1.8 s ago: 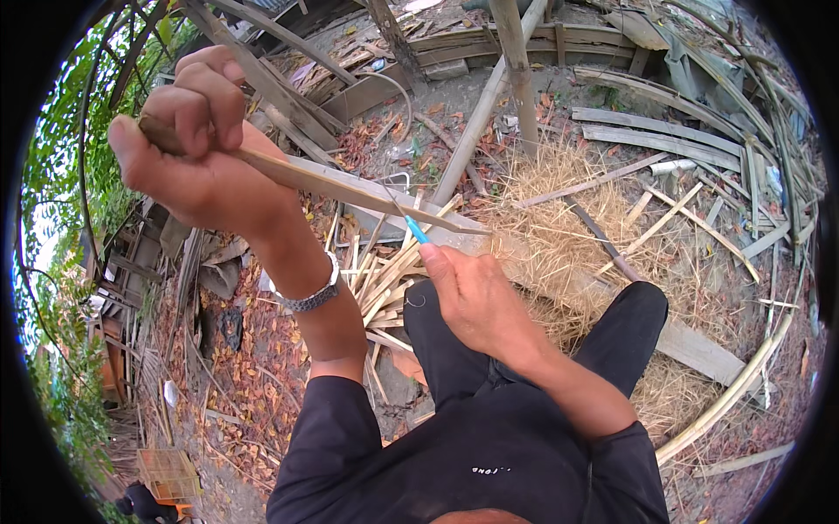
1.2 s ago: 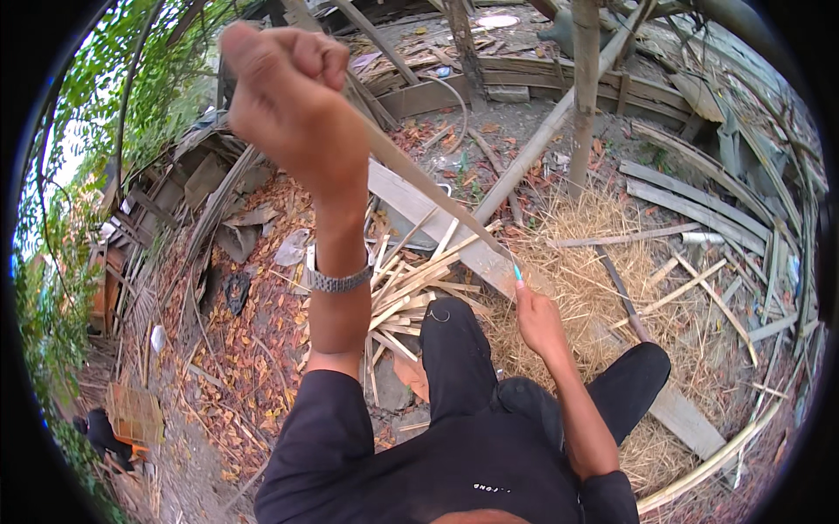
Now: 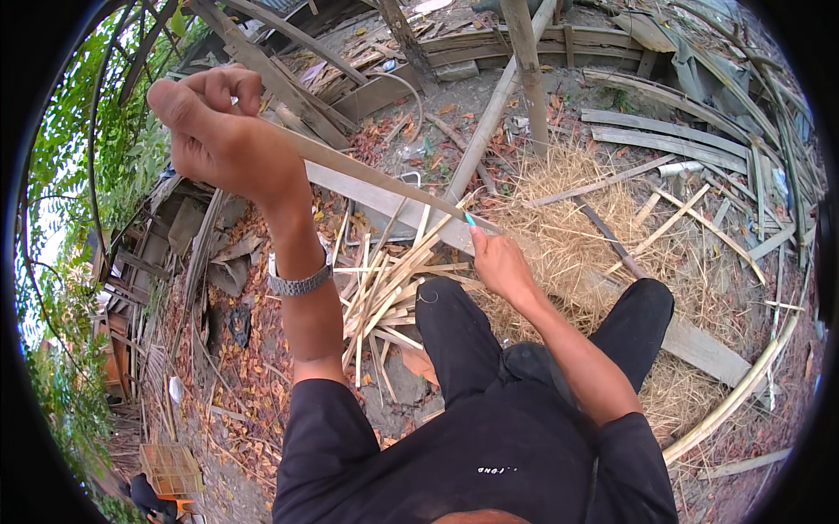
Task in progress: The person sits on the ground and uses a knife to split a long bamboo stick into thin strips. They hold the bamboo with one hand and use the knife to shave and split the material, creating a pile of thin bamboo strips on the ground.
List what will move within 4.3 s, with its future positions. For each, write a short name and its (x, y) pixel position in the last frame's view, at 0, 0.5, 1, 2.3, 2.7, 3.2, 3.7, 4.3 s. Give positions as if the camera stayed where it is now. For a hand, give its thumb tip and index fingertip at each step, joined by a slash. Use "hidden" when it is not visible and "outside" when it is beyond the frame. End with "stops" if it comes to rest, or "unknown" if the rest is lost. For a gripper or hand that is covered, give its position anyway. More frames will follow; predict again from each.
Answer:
long flat bamboo strip: (351, 168) (356, 172) hidden (376, 218) (371, 211) (367, 221) (367, 218) (366, 214)
small knife with blue handle: (469, 219) (510, 234) (564, 200) (501, 251) (463, 235) (472, 233) (471, 234) (479, 236)
left hand: (154, 88)/(225, 102) (174, 61)/(255, 67) (780, 177)/(768, 168) (134, 183)/(184, 198) (154, 148)/(175, 172) (143, 177)/(152, 195) unknown
right hand: (476, 227)/(485, 261) (517, 240)/(521, 258) (560, 246)/(556, 256) (504, 258)/(512, 284) (475, 249)/(479, 272) (479, 244)/(483, 268) (479, 237)/(483, 260) (486, 243)/(487, 271)

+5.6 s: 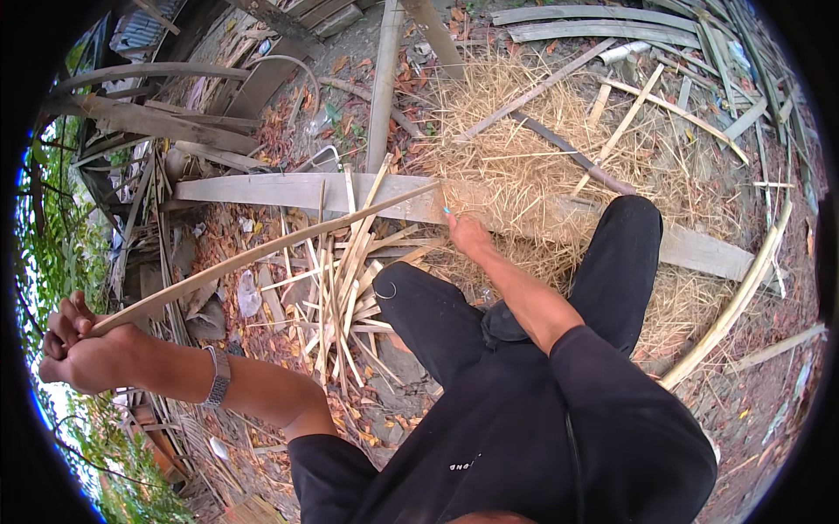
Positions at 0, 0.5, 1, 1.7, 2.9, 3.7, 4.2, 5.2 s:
long flat bamboo strip: (275, 245) (275, 263) (265, 256) (247, 303) (252, 241) (255, 229) (221, 229) hidden
small knife with blue handle: (446, 210) (448, 212) (399, 214) (429, 196) (409, 205) (461, 205) (407, 220) (429, 212)
left hand: (51, 373)/(65, 349) (52, 378)/(75, 369) unknown
right hand: (447, 213)/(458, 231) (448, 217)/(456, 242) (409, 225)/(427, 242) (429, 203)/(444, 207) (418, 215)/(428, 227) (454, 213)/(468, 224) (420, 238)/(430, 252) (431, 225)/(440, 237)

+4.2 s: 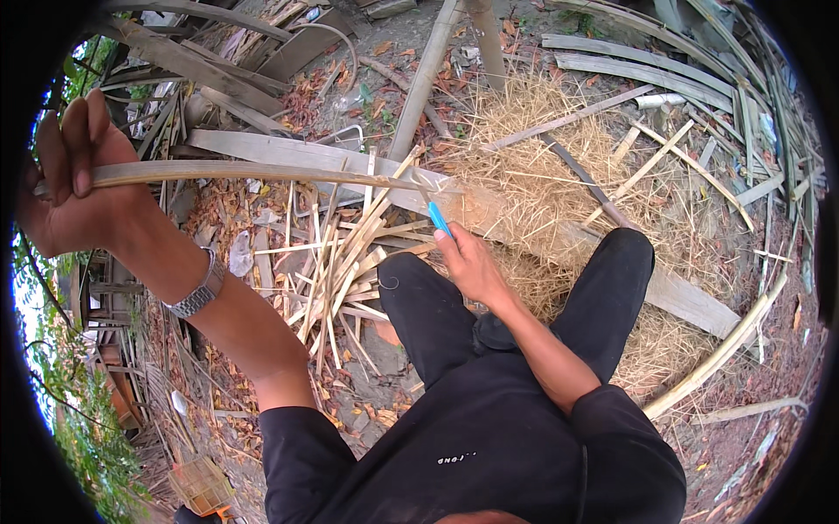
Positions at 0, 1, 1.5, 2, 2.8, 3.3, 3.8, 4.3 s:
long flat bamboo strip: (262, 172) hidden hidden hidden (299, 181) (289, 191) (251, 199) (280, 214)
small knife with blue handle: (434, 211) (451, 209) (463, 209) (466, 213) (466, 218) (459, 210) (481, 215) (446, 204)
right hand: (444, 231)/(447, 246) (451, 221)/(455, 235) (460, 218)/(461, 234) (466, 216)/(466, 234) (465, 217)/(464, 234) (460, 215)/(462, 232) (485, 227)/(484, 244) (451, 212)/(454, 229)

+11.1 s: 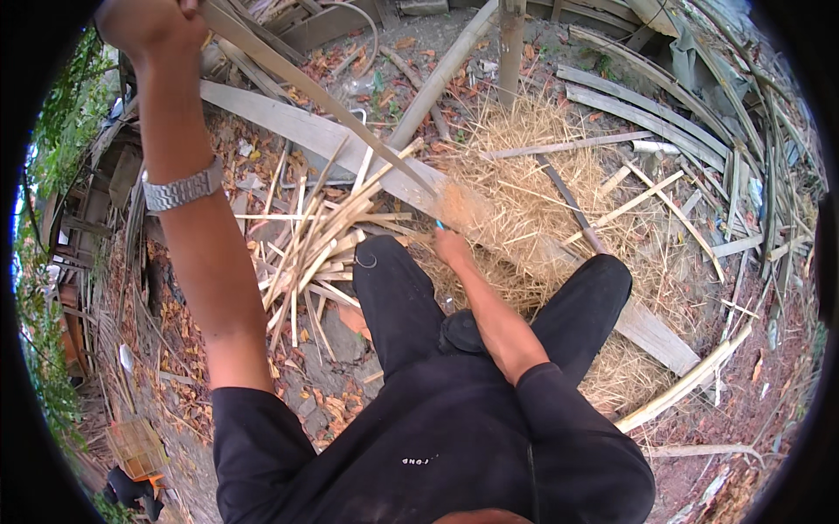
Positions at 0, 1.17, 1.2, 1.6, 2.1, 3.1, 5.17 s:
long flat bamboo strip: (321, 98) (309, 103) (306, 103) (304, 97) (266, 77) (298, 91) hidden
small knife with blue handle: (438, 223) (420, 193) (423, 196) (426, 185) (385, 162) (382, 168) (431, 204)
right hand: (434, 218)/(436, 232) (421, 200)/(428, 214) (426, 199)/(432, 214) (428, 196)/(427, 210) (390, 180)/(397, 187) (398, 198)/(401, 210) (431, 215)/(434, 224)

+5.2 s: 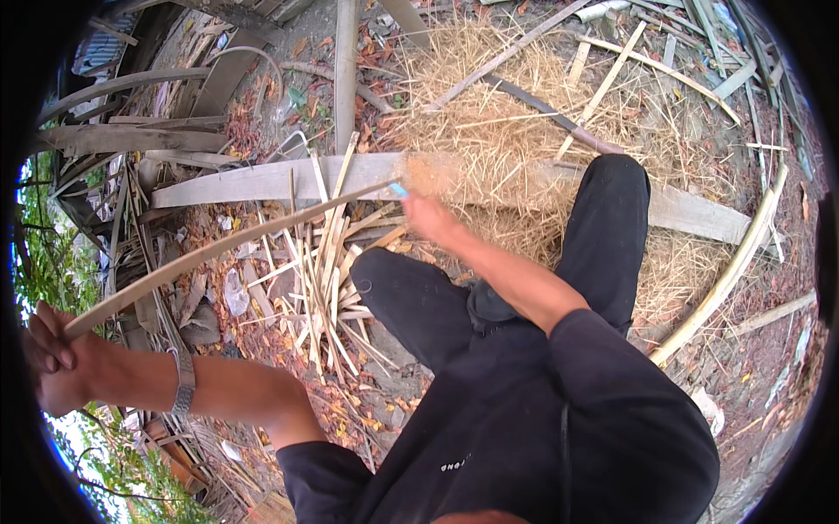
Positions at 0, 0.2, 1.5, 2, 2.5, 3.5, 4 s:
long flat bamboo strip: hidden (237, 247) (206, 291) (212, 275) (215, 276) (134, 327) (74, 378)
small knife with blue handle: (397, 189) (392, 189) (354, 221) (370, 203) (387, 201) (353, 186) (162, 336)
right hand: (402, 201)/(413, 206) (406, 203)/(414, 207) (367, 231)/(379, 241) (382, 211)/(396, 228) (400, 208)/(409, 220) (374, 208)/(382, 227) (210, 376)/(225, 356)

